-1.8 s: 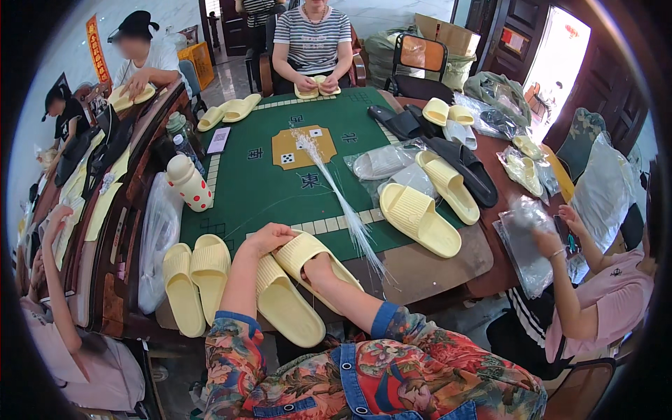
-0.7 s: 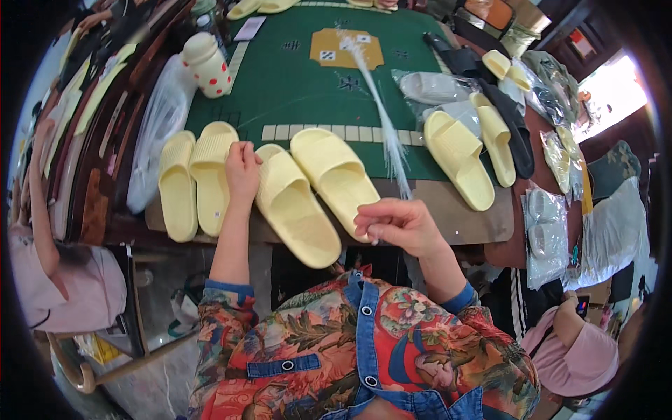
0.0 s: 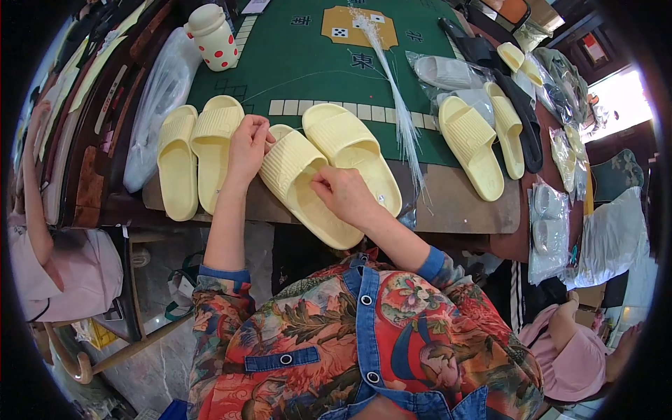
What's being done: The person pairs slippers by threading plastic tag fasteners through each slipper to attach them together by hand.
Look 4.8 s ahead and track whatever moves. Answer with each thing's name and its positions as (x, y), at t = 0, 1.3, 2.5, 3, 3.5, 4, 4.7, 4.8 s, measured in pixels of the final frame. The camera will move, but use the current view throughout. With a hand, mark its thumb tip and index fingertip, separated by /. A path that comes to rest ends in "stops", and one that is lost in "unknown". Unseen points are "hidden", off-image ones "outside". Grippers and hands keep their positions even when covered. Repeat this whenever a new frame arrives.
pale yellow slipper: (304, 186) (294, 177) (319, 188) stops
bundle of plastic tag fasteners: (393, 89) (393, 89) (393, 89) (393, 89) (393, 89) (393, 89) (389, 61) (385, 68)
left hand: (265, 124)/(269, 125) (276, 138)/(279, 138) (306, 104)/(300, 97) (309, 105)/(307, 100) (315, 112)/(316, 106) (320, 113)/(315, 100) (337, 187)/(327, 183) (343, 194)/(327, 182)
right hand: (313, 184)/(318, 181) (290, 157)/(286, 143) (315, 116)/(314, 116) (312, 112)/(314, 114) (308, 95)/(322, 85) (332, 110)/(336, 100) (386, 86)/(376, 86) (389, 99)/(382, 100)

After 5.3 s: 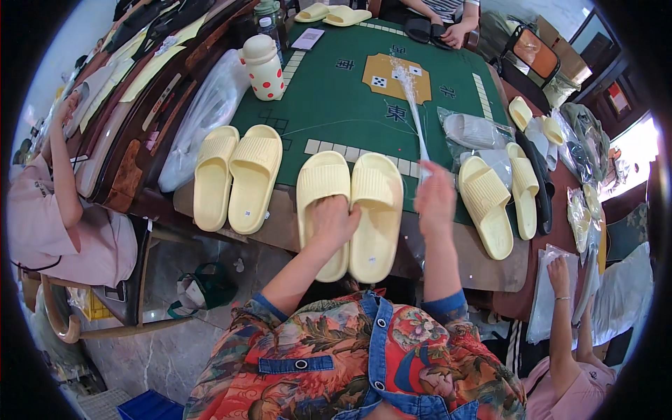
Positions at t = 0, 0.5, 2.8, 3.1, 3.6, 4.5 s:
pale yellow slipper: (375, 215) (360, 237) hidden hidden hidden hidden
pale yellow slipper: (323, 210) (309, 206) hidden hidden hidden hidden
pale yellow slipper: (486, 205) (486, 205) (486, 205) (474, 194) (469, 175) (313, 215)
pale yellow slipper: (523, 188) (523, 188) (523, 188) (514, 173) (510, 175) (366, 203)
left hand: (356, 207)/(342, 207) (327, 227)/(326, 210) outside outside outside/(285, 392) (298, 184)/(287, 164)
right hand: (444, 171)/(432, 164) (596, 341)/(598, 343) (506, 208)/(525, 205) (494, 194)/(514, 190) (492, 181)/(503, 184) (350, 211)/(356, 203)

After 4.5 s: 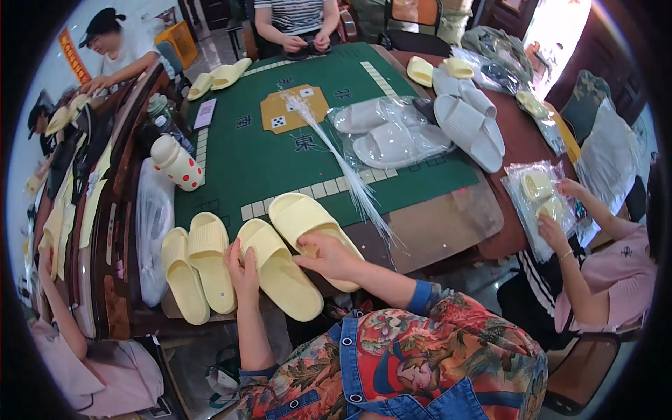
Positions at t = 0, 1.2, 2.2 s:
grey slippers in clear plastic bag: (391, 132) (371, 121) (512, 121)
left hand: (250, 251)/(234, 237) (261, 271)/(272, 273) (296, 258)/(300, 258)
right hand: (298, 253)/(302, 243) (369, 103)/(376, 102) (388, 186)/(378, 180)

